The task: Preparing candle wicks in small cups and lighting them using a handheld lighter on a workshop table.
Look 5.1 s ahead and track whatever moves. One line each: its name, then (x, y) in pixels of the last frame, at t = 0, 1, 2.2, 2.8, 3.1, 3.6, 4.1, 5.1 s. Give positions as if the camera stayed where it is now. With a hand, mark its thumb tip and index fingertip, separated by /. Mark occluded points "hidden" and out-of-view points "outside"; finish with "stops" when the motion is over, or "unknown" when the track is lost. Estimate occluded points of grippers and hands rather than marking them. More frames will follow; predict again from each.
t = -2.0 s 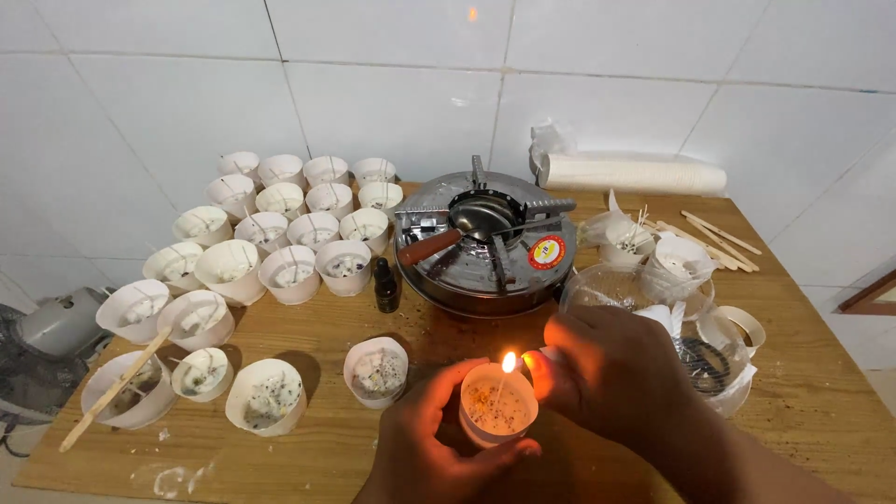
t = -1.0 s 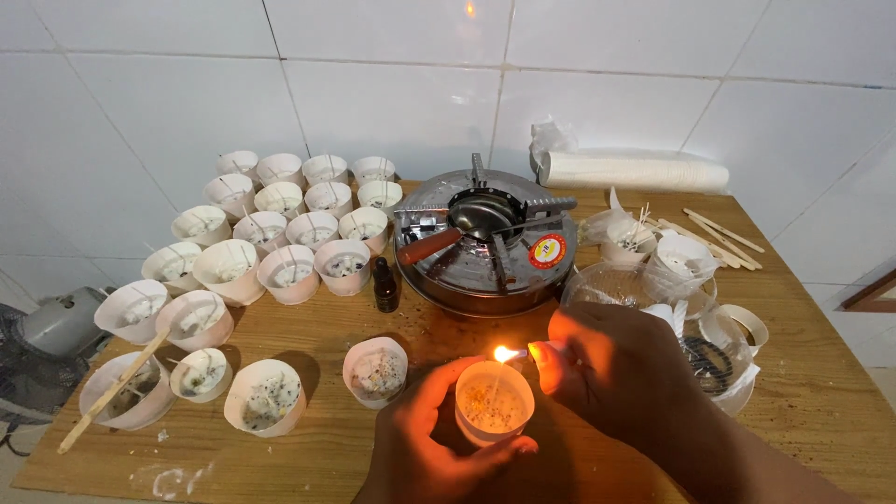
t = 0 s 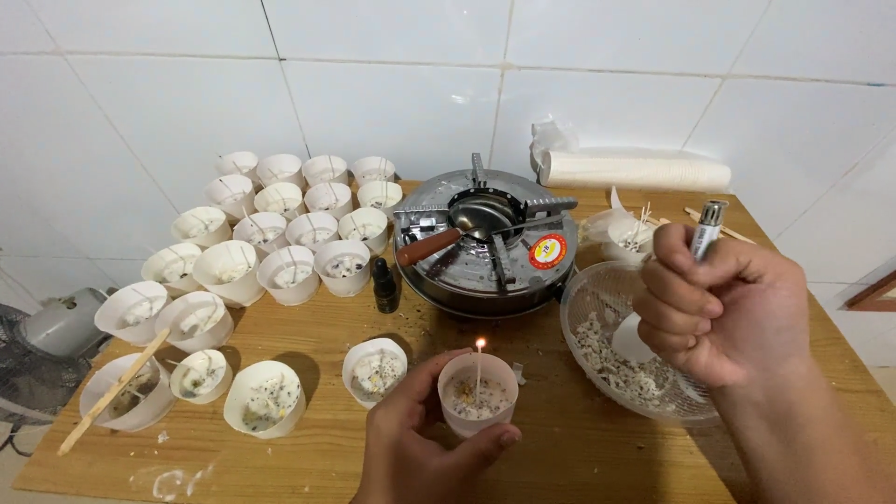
white and green lighter: (704, 241) (756, 214) (748, 276) (731, 302) stops
speckled candle in white cup: (477, 395) (479, 395) (486, 400) (490, 431) (340, 445) (295, 447) (322, 440) (328, 432)
speckled candle in white cup: (375, 372) (375, 372) (375, 372) (375, 372) (375, 372) (375, 372) (423, 372) (426, 376)
left hand: (516, 427)/(480, 361) (516, 427)/(482, 360) (523, 436)/(488, 359) (518, 476)/(473, 374) (375, 473)/(338, 400) (326, 473)/(269, 408) (366, 456)/(299, 411) (369, 462)/(316, 406)
right hand: (701, 278)/(702, 279) (706, 212)/(700, 239) (742, 292)/(769, 309) (728, 219)/(711, 216) outside/(441, 387) (364, 425)/(375, 348) (422, 422)/(422, 335) (430, 419)/(425, 339)

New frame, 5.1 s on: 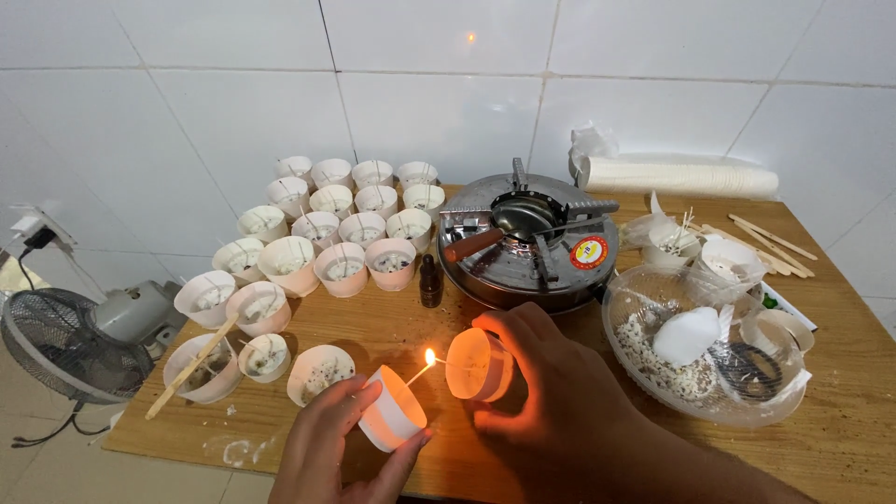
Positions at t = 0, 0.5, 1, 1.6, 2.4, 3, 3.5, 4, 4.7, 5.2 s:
speckled candle in white cup: (391, 409) (393, 405) (395, 404) (405, 410) (431, 407) stops
speckled candle in white cup: (477, 365) (477, 365) (479, 365) (480, 363) (497, 360) stops
speckled candle in white cup: (321, 375) (321, 375) (321, 375) (321, 375) (321, 375) (321, 375) (322, 369) (357, 375) (383, 378) (383, 377)
left hand: (424, 442)/(378, 386) (427, 440)/(383, 385) (429, 438)/(384, 384) (438, 438)/(380, 369) (456, 436)/(391, 373) (375, 425)/(302, 395) (359, 392)/(264, 354) (376, 403)/(309, 351) (393, 410)/(377, 370) (389, 415)/(362, 369)
right hand: (483, 404)/(479, 328) (481, 418)/(479, 330) (483, 409)/(480, 330) (481, 397)/(484, 334) (490, 400)/(509, 355) (509, 434)/(545, 385) (506, 429)/(544, 384) (506, 424)/(531, 364) (503, 425)/(534, 370) (502, 426)/(539, 377)

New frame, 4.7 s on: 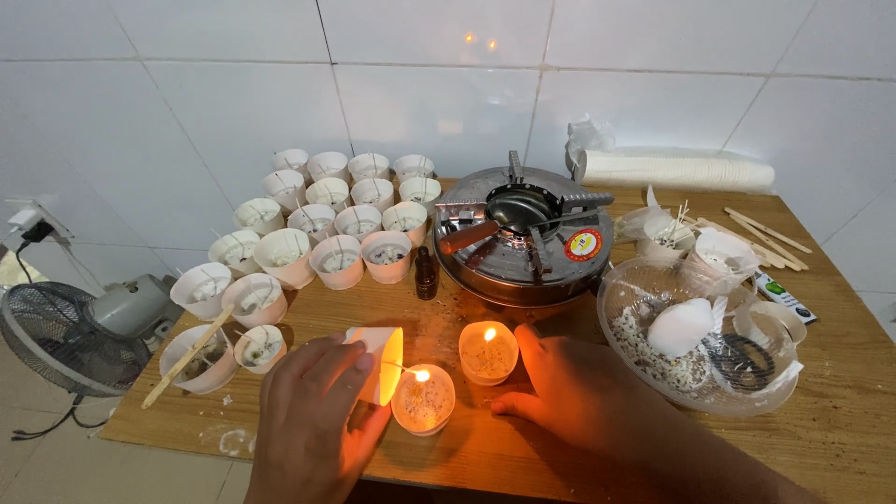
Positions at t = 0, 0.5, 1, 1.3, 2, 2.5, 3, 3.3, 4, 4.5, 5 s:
speckled candle in white cup: (374, 365) (374, 365) (375, 369) (373, 368) (365, 362) (346, 338) (353, 337) stops
small candle in short white cup: (259, 349) (259, 349) (259, 349) (259, 349) (259, 349) (259, 349) (259, 349) (259, 349) (278, 382) (302, 392) (359, 399)
left hand: (383, 397)/(366, 357) (380, 403)/(352, 355) (376, 404)/(358, 354) (380, 399)/(352, 359) (378, 400)/(321, 348) (361, 358)/(291, 309) (330, 379)/(267, 351) (291, 382)/(260, 362) (310, 400)/(252, 373) (330, 410)/(264, 372) (361, 426)/(350, 387)
right hand: (493, 412)/(525, 359) (492, 413)/(529, 366) (493, 413)/(528, 369) (491, 412)/(526, 365) (525, 448)/(569, 406) (540, 465)/(553, 362) (531, 457)/(546, 364) (528, 456)/(545, 369) (526, 457)/(538, 372) stops

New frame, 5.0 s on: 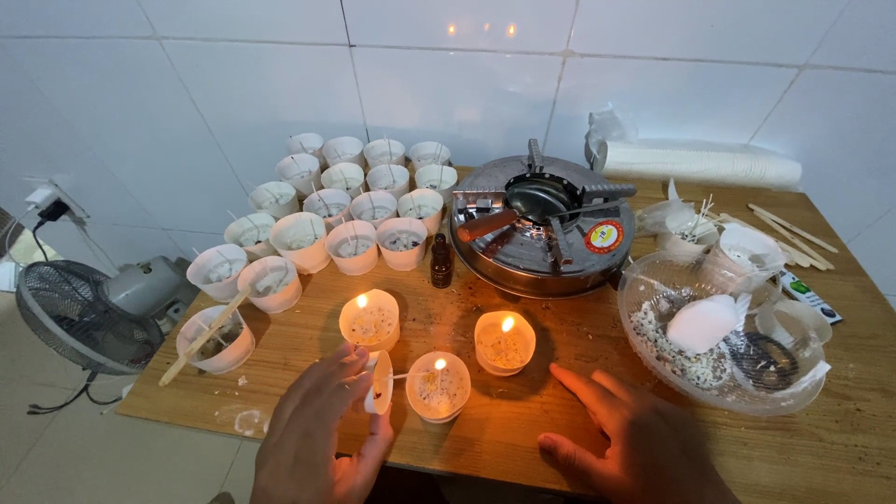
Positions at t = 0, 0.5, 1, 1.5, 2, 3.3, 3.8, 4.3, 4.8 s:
small candle in short white cup: (377, 382) (380, 379) (378, 377) (342, 381) (356, 383) (362, 374) stops
left hand: (377, 410)/(368, 370) (382, 411)/(381, 363) (380, 404)/(369, 355) (360, 405)/(302, 373) (368, 406)/(295, 410) (312, 364)/(309, 370) (296, 377)/(302, 370) (293, 371)/(306, 365) (293, 374)/(309, 364)
right hand: (542, 444)/(552, 365) (543, 446)/(554, 365) (542, 445)/(555, 365) (542, 443)/(553, 366) (542, 443)/(554, 365) (541, 442)/(553, 365) (543, 439)/(555, 365) (552, 439)/(562, 366) (563, 445)/(569, 376)

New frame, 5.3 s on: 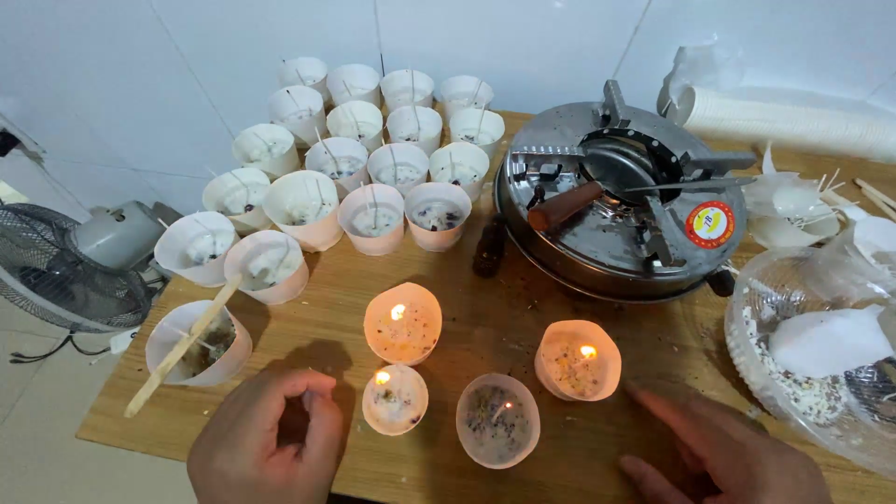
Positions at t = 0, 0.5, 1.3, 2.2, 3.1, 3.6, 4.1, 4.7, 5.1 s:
left hand: (310, 392)/(327, 383) (306, 398)/(326, 388) (296, 392)/(326, 387) (309, 396)/(328, 385) (310, 392)/(322, 382) (307, 393)/(323, 381) (307, 400)/(321, 390) (391, 443)/(337, 337) (409, 445)/(338, 339)
right hand: (629, 467)/(635, 382) (633, 462)/(634, 378) (652, 454)/(643, 379) outside unknown

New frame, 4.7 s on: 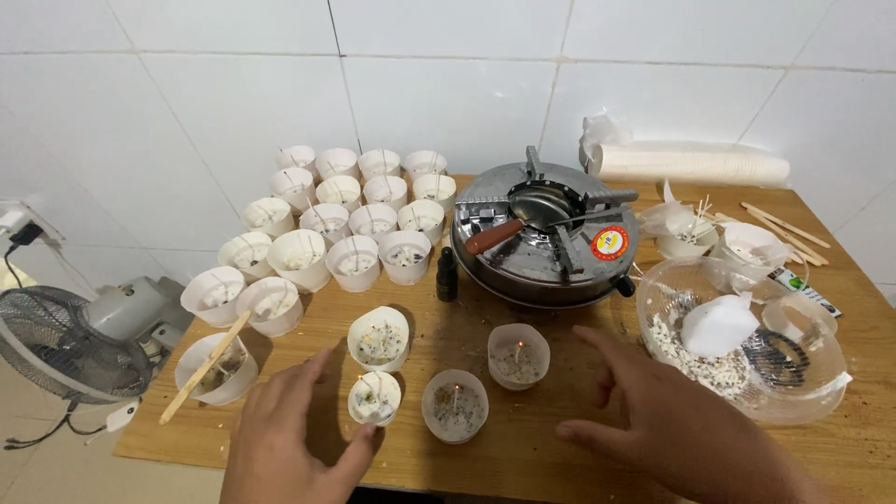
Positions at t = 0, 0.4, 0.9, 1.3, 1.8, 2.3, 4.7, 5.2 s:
speckled candle in white cup: (455, 406) (455, 406) (450, 406) (414, 403) (375, 370) (365, 362) stops
speckled candle in white cup: (518, 356) (518, 356) (479, 350) (436, 345) (403, 320) (393, 311) stops
speckled candle in white cup: (378, 340) (378, 340) (379, 336) (377, 338) (345, 321) (335, 314) stops
small candle in short white cup: (374, 399) (374, 399) (376, 395) (362, 394) (325, 372) (313, 366) stops
left hand: (374, 429)/(328, 348) (389, 432)/(329, 351) (402, 424)/(339, 339) (400, 441)/(333, 347) (361, 404)/(294, 347) (336, 408)/(252, 359) (552, 431)/(545, 363) (554, 426)/(540, 356)
right hand: (559, 433)/(574, 332) (537, 433)/(537, 364) (471, 445)/(494, 317) (424, 433)/(424, 353) (400, 399)/(416, 341) (411, 390)/(414, 288) unknown

